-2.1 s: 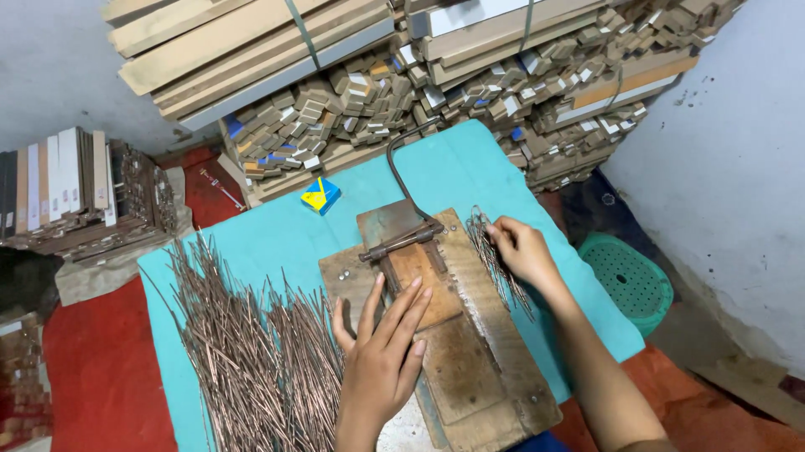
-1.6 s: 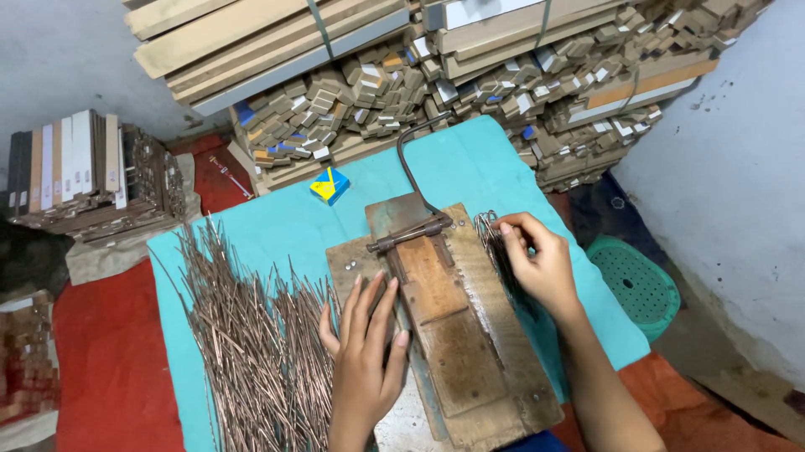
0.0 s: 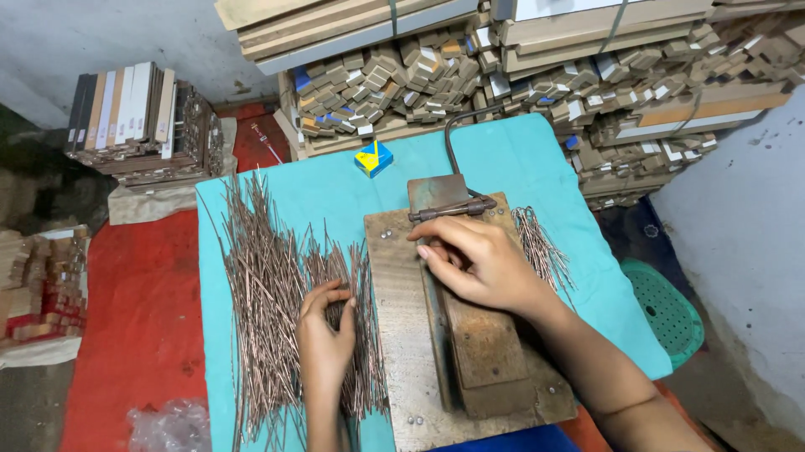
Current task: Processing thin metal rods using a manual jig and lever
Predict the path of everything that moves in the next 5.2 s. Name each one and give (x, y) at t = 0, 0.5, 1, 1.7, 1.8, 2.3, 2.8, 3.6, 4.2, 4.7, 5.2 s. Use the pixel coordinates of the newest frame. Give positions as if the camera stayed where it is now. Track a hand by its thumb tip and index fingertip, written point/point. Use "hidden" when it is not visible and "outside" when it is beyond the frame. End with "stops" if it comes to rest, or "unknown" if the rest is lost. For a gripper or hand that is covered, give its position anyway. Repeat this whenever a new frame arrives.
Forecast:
thin copper rods: (345, 299) (324, 293) (317, 250) (464, 175) (474, 179) (496, 190) (485, 171) (459, 164) (462, 153) (467, 123) (456, 139)
left hand: (349, 302)/(349, 297) (331, 297)/(329, 288) (312, 258)/(312, 252) (460, 187)/(465, 173) (476, 188)/(480, 175) (498, 199)/(506, 184) (486, 176)/(495, 164) (464, 141)/(469, 125) (448, 144)/(458, 101) (442, 269)/(466, 241) (441, 291)/(463, 253)
right hand: (422, 251)/(415, 244) (420, 250)/(411, 241) (401, 276)/(389, 262) (445, 250)/(439, 246) (451, 249)/(447, 247) (462, 249)/(457, 238) (454, 241)/(453, 238) (460, 181)/(454, 166) (460, 165)/(458, 154) (469, 115)/(469, 111) (458, 132)/(455, 126)

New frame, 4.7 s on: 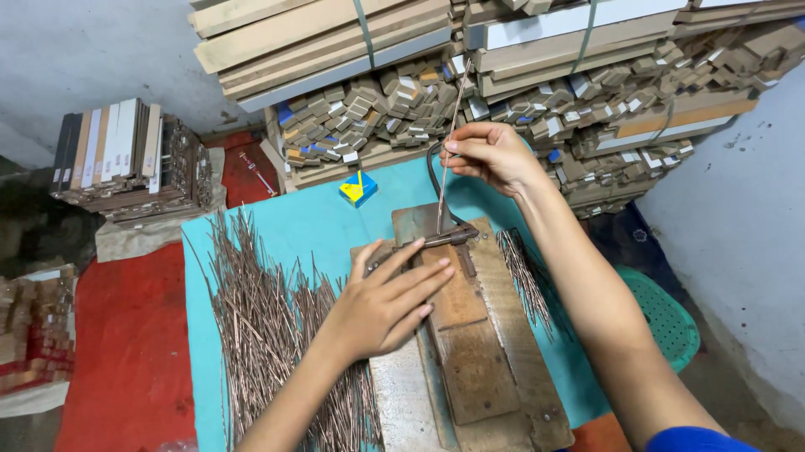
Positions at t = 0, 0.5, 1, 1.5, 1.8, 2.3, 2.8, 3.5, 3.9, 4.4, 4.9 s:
bent metal jig lever: (429, 159) (429, 159) (429, 159) (429, 159) (429, 159) (431, 159) (409, 102) (505, 130) (555, 259) (559, 339) (559, 323)
thin copper rods: (448, 153) (439, 167) (433, 210) (436, 234) (436, 234) (451, 299) stops
left hand: (430, 304)/(452, 274) (431, 325)/(451, 285) (434, 331)/(454, 289) (436, 335)/(454, 288) (438, 334)/(454, 289) (443, 345)/(454, 288) (443, 351)/(449, 288) (442, 349)/(451, 289) stops
right hand: (449, 146)/(448, 141) (440, 161)/(437, 156) (433, 209)/(429, 204) (435, 233)/(434, 226) (435, 231)/(431, 227) (431, 185)/(448, 183) (393, 177)/(431, 125) (446, 171)/(551, 122) (499, 275)/(530, 249) (510, 336)/(538, 332) (509, 324)/(538, 318)

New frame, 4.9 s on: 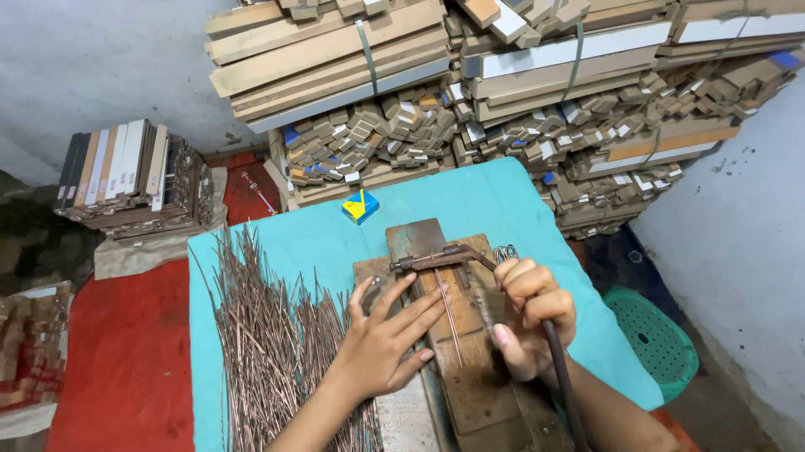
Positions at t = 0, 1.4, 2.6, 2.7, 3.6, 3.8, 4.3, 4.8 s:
bent metal jig lever: (548, 326) (416, 191) stops
thin copper rods: (449, 311) (449, 311) (493, 166) (514, 197) hidden hidden hidden hidden
left hand: (435, 353)/(445, 302) (438, 349)/(443, 300) (427, 363)/(435, 305) (415, 362)/(422, 306) (365, 401)/(336, 354) (362, 401)/(332, 355) (351, 396)/(327, 355) (352, 390)/(326, 354)
right hand: (502, 328)/(530, 322) (449, 206)/(456, 208) (502, 186)/(520, 205) (521, 214)/(540, 235) (438, 278)/(438, 270) (359, 333)/(350, 315) (333, 326)/(327, 318) (334, 316)/(333, 312)

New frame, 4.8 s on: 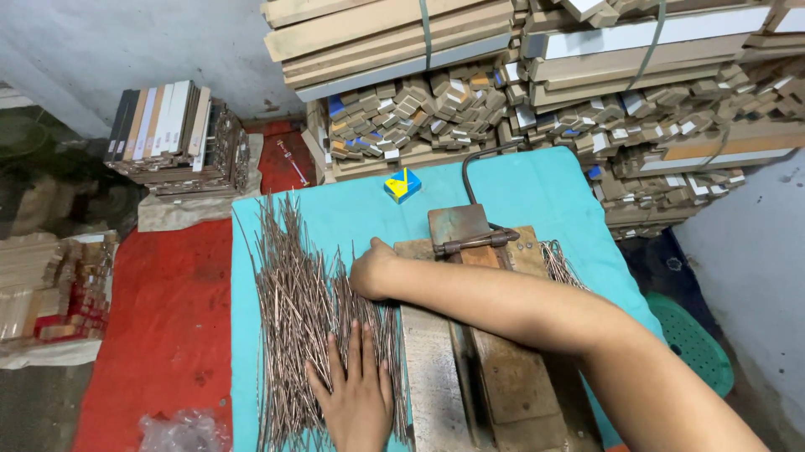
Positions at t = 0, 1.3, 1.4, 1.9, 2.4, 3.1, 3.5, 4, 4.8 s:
thin copper rods: hidden (361, 282) (359, 274) (395, 247) (470, 201) (477, 188) (488, 195) (485, 194) (487, 204)
left hand: (388, 365)/(366, 327) (372, 318)/(376, 302) (370, 308)/(375, 295) (401, 273)/(407, 255) (479, 233)/(485, 205) (471, 216)/(476, 189) (464, 218)/(473, 188) (477, 221)/(480, 199) (493, 227)/(501, 214)
right hand: (371, 290)/(369, 287) (354, 242)/(321, 187) (355, 231)/(324, 172) (390, 200)/(384, 189) (477, 166)/(468, 158) (487, 144)/(476, 138) (501, 141)/(487, 139) (494, 155)/(486, 153) (503, 171)/(484, 151)

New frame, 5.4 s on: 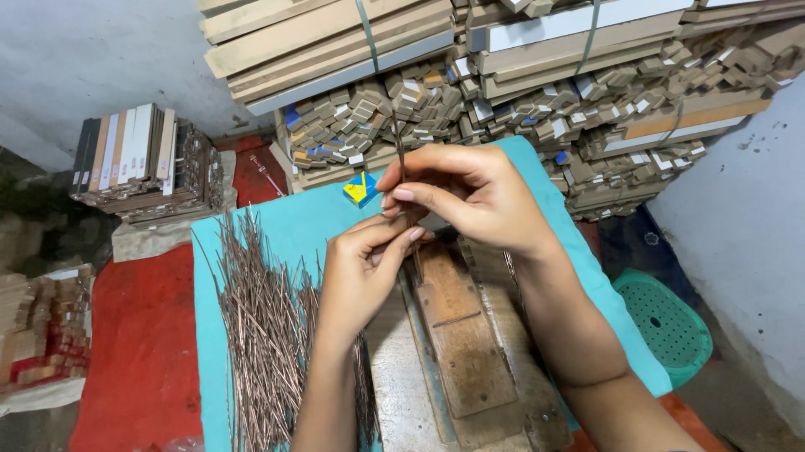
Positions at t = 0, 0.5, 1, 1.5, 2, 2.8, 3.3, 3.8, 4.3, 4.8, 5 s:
thin copper rods: (406, 198) (414, 210) (406, 194) (414, 136) (410, 97) (405, 134) (410, 162) (422, 197) (423, 217) stops
left hand: (421, 232)/(426, 218) (427, 232)/(428, 214) (423, 223)/(424, 206) (425, 190)/(425, 177) (416, 149)/(418, 143) (416, 171)/(417, 169) (421, 191)/(421, 189) (412, 209)/(403, 190) (430, 299)/(447, 260) (435, 314)/(444, 266) (434, 316)/(445, 267)
right hand: (391, 195)/(381, 187) (398, 186)/(388, 177) (396, 167)/(387, 156) (401, 142)/(399, 131) (396, 107)/(395, 106) (395, 140)/(396, 135) (399, 159)/(398, 154) (408, 194)/(405, 187) (410, 200)/(408, 197) stops

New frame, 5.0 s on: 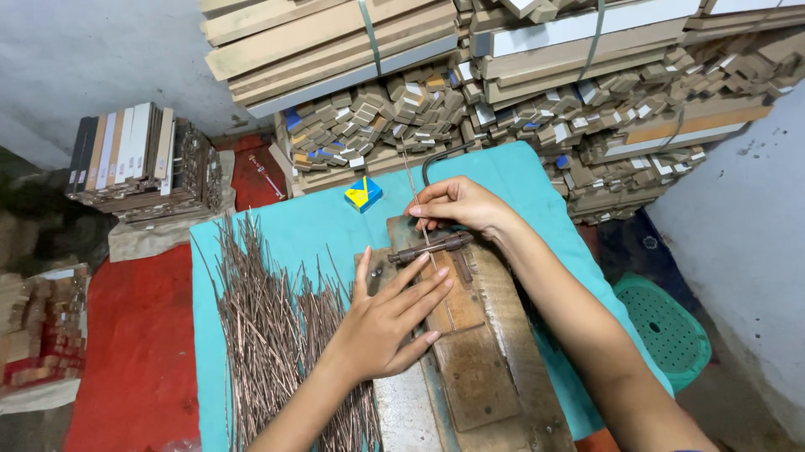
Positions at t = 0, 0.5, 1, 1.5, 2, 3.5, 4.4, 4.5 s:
bent metal jig lever: (425, 169) (423, 169) (422, 165) (415, 101) (451, 28) (500, 361) (418, 101) (420, 127)
left hand: (439, 332)/(451, 282) (444, 337)/(450, 280) (443, 336)/(450, 280) (446, 344)/(450, 282) (447, 346)/(452, 281) (446, 348)/(443, 286) (447, 341)/(442, 285) (446, 341)/(441, 287)
right hand: (413, 212)/(408, 213) (421, 173)/(439, 201) (408, 167)/(421, 179) (405, 118)/(420, 106) (438, 85)/(459, 30) (534, 372)/(597, 315) (423, 134)/(444, 105) (422, 150)/(441, 128)

